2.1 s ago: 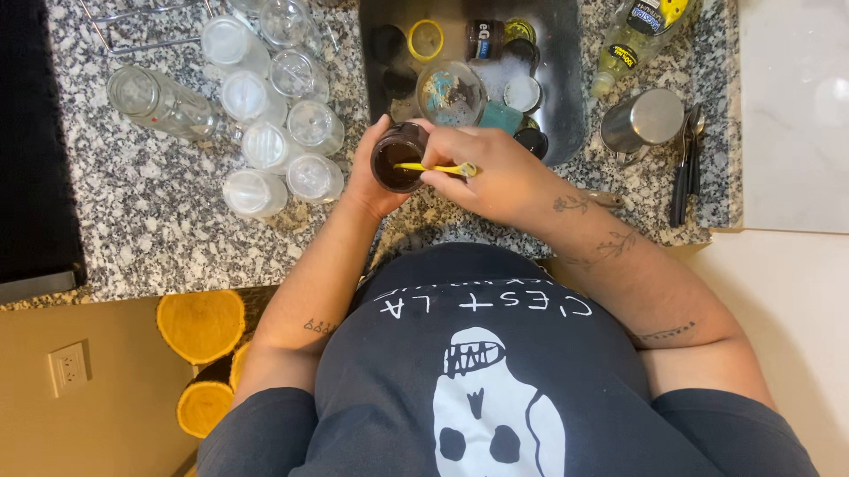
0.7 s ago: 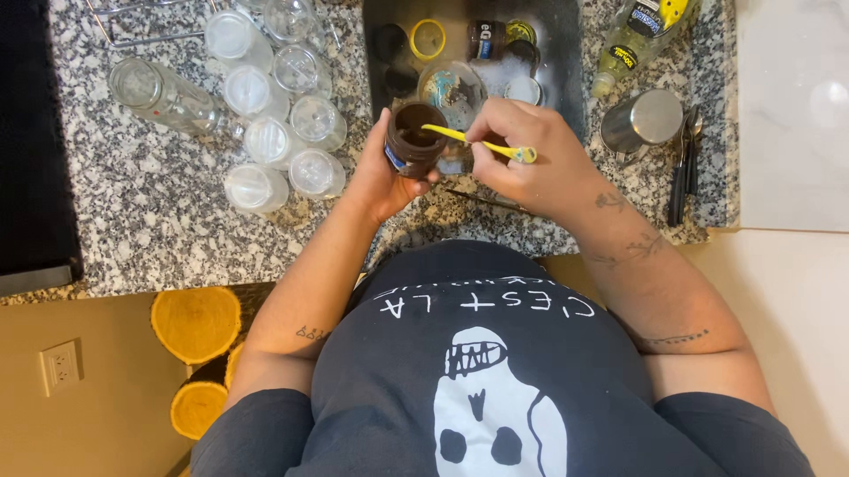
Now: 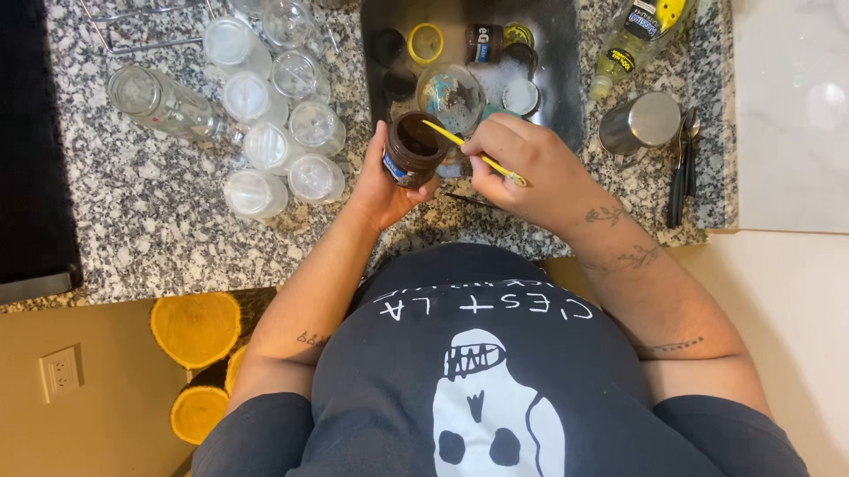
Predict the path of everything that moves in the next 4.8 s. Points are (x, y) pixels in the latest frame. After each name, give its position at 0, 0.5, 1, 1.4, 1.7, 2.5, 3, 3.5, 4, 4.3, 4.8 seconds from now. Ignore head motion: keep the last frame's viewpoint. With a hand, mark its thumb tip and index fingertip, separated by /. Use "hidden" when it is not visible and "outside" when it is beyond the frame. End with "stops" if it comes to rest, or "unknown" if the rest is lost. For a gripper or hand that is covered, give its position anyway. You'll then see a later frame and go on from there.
brown glass jar: (414, 150) (428, 158) (429, 158) (430, 171) (429, 167) (417, 157) (415, 155) (429, 180) stops
thin yellow plastic tool: (474, 152) (471, 170) (476, 174) (479, 181) (467, 184) (464, 186) (454, 177) (444, 170) (435, 157) (459, 160) (481, 184)
left hand: (378, 121)/(437, 142) (390, 128)/(446, 152) (391, 130)/(450, 154) (394, 141)/(442, 146) (381, 144)/(439, 125) (382, 152)/(415, 118) (384, 124)/(421, 127) (424, 136)/(441, 149) (426, 134)/(439, 149) (420, 128)/(432, 138) (421, 136)/(436, 146)
right hand: (477, 155)/(473, 156) (466, 164)/(460, 169) (473, 169)/(471, 181) (474, 174)/(475, 186) (463, 179)/(457, 181) (454, 188)/(457, 192) (446, 185)/(439, 181) (432, 167)/(432, 172) (421, 152)/(424, 158) (439, 146)/(432, 157) (456, 167)/(453, 176)

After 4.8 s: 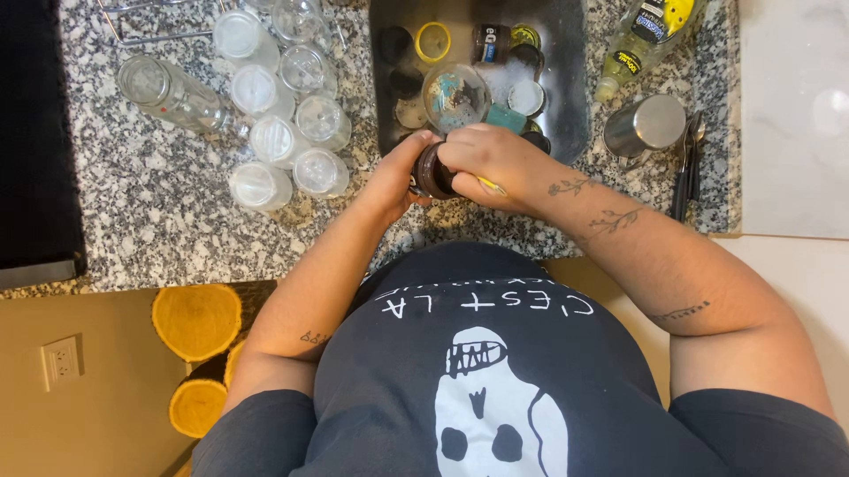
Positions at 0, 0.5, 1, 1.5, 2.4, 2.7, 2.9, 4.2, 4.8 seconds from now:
brown glass jar: (430, 172) (432, 177) (435, 162) (450, 175) (452, 179) (442, 174) (440, 172) (445, 172) (450, 179)
thin yellow plastic tool: (486, 182) (486, 187) (480, 160) (488, 157) (515, 180) (492, 166) (486, 162) (496, 156) (496, 171)
left hand: (427, 133)/(441, 144) (432, 138)/(443, 148) (419, 123)/(441, 132) (434, 141)/(452, 146) (434, 153)/(452, 153) (426, 149)/(442, 149) (424, 148)/(437, 151) (425, 149)/(442, 150) (431, 154)/(450, 153)
right hand: (461, 165)/(458, 173) (454, 170)/(456, 178) (467, 158)/(478, 166) (471, 151)/(474, 158) (487, 173)/(484, 185) (479, 166)/(472, 169) (475, 168)/(459, 155) (489, 159)/(485, 159) (484, 170)/(491, 172)

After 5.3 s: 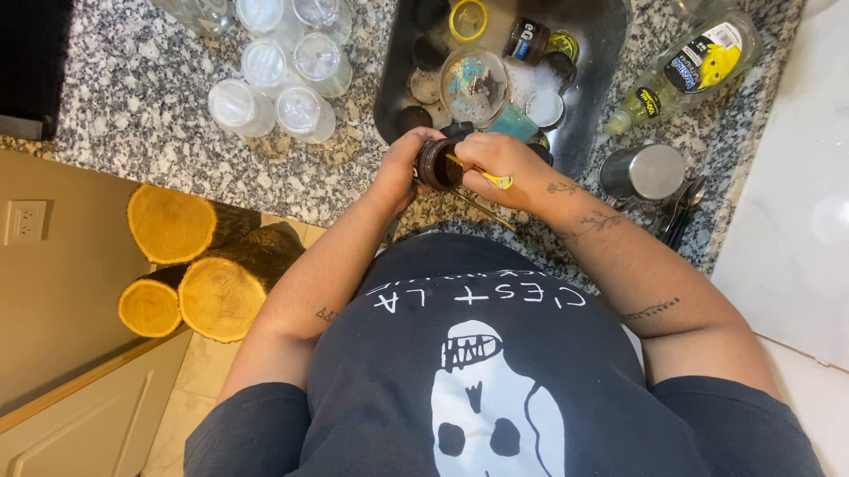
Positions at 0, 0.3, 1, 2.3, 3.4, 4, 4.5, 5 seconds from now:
brown glass jar: (439, 164) (440, 165) (442, 166) (442, 165) (415, 158) (423, 159) (434, 161) (431, 153)
thin yellow plastic tool: (480, 172) (484, 170) (486, 154) (490, 145) (460, 172) (476, 168) (478, 150) (476, 155)
left hand: (425, 134)/(445, 138) (427, 137)/(447, 140) (430, 137)/(449, 142) (431, 137)/(451, 140) (377, 136)/(421, 117) (399, 123)/(431, 111) (416, 124)/(438, 119) (410, 117)/(432, 111)
right hand: (466, 167)/(472, 170) (470, 167)/(476, 169) (471, 155)/(477, 164) (471, 149)/(472, 160) (445, 168)/(440, 159) (455, 152)/(460, 162) (466, 139)/(473, 159) (466, 147)/(469, 162)

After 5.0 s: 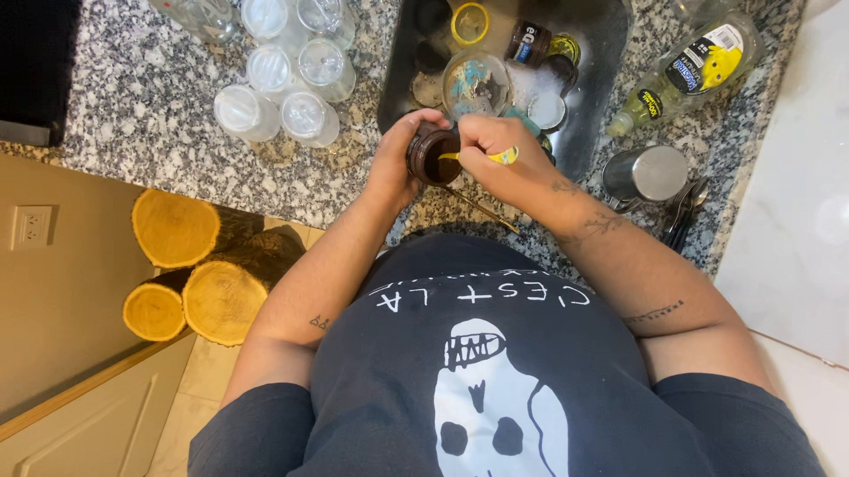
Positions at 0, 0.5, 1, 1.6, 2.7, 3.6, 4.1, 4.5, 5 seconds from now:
thin yellow plastic tool: (480, 156) (478, 164) (486, 147) (479, 127) (488, 144) (500, 152) (484, 154) (468, 130) (470, 120)
left hand: (413, 119)/(435, 112) (411, 118)/(437, 112) (413, 115)/(439, 109) (424, 117)/(446, 117) (433, 130)/(455, 131) (424, 124)/(441, 119) (426, 128)/(444, 127) (417, 116)/(434, 116) (418, 115)/(436, 113)
right hand: (470, 148)/(473, 163) (470, 152)/(470, 164) (463, 136)/(452, 133) (464, 117)/(465, 135) (483, 134)/(471, 147) (484, 143)/(490, 170) (465, 151)/(489, 174) (455, 124)/(480, 157) (453, 110)/(478, 146)

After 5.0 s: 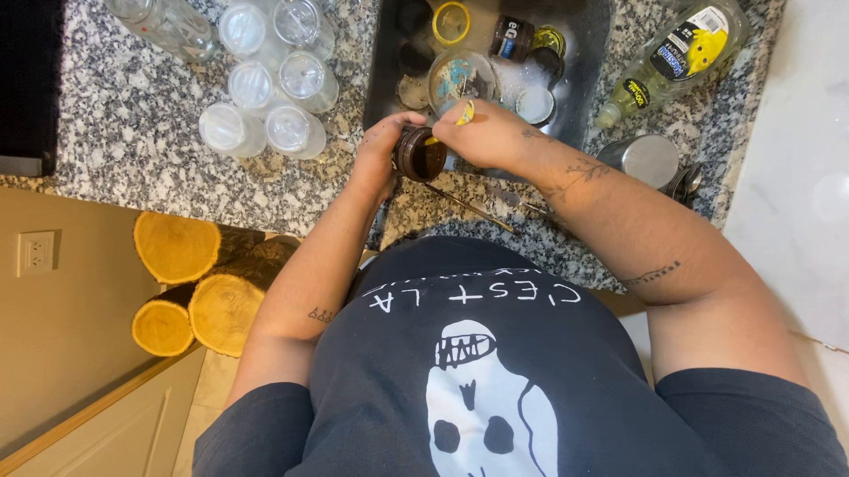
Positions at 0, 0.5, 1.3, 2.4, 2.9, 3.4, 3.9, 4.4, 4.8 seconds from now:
brown glass jar: (419, 154) (418, 143) (419, 137) (423, 142) (427, 143) (407, 124) (410, 130) (417, 139) (420, 140)
thin yellow plastic tool: (452, 125) (456, 125) (450, 121) (454, 129) (465, 136) (435, 153) (426, 157) (448, 136) (453, 133)
left hand: (403, 122)/(421, 118) (403, 112)/(426, 109) (407, 95)/(431, 104) (418, 102)/(438, 111) (424, 105)/(440, 110) (380, 107)/(422, 88) (396, 95)/(424, 94) (404, 98)/(426, 105) (408, 101)/(427, 108)
right hand: (435, 116)/(462, 151) (446, 113)/(464, 149) (437, 115)/(449, 152) (442, 119)/(447, 149) (451, 131)/(460, 156) (425, 145)/(440, 155) (419, 147)/(434, 159) (436, 133)/(451, 162) (439, 127)/(446, 161)

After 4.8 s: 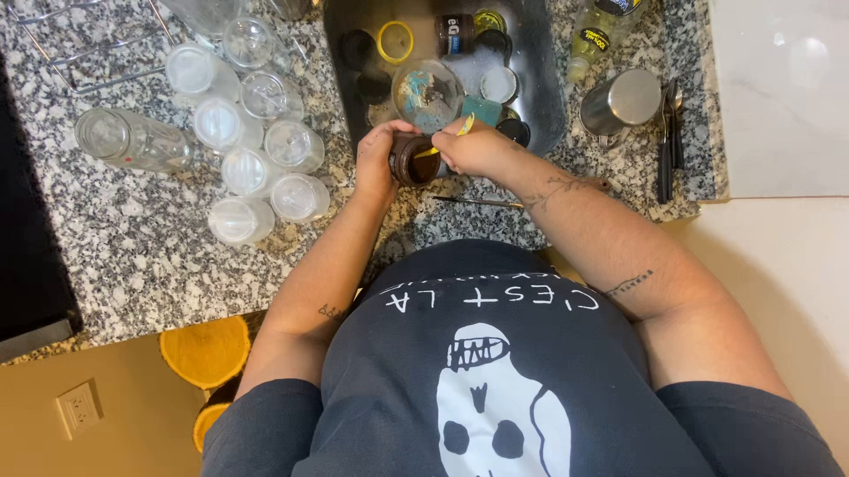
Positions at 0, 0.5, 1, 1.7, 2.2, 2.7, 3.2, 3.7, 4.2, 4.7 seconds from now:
brown glass jar: (414, 159) (403, 153) (414, 147) (399, 113) (416, 67) (450, 31) (458, 27) (460, 36) (460, 29) (468, 29)
thin yellow plastic tool: (446, 140) (439, 148) (467, 147) (497, 134) outside outside outside (497, 157) (482, 146) (512, 108)
left hand: (389, 128)/(409, 128) (377, 125)/(400, 120) (393, 123)/(404, 119) (393, 82)/(390, 81) (390, 49)/(421, 41) (423, 5)/(454, 4) (432, 2)/(454, 8) (441, 14)/(462, 11) (433, 5)/(450, 9) (437, 5)/(452, 8)
right hand: (430, 141)/(449, 168) (429, 143)/(443, 170) (451, 135)/(466, 163) (509, 120)/(489, 153) outside outside outside (481, 195)/(477, 167) (466, 166)/(461, 143) (507, 120)/(511, 111)

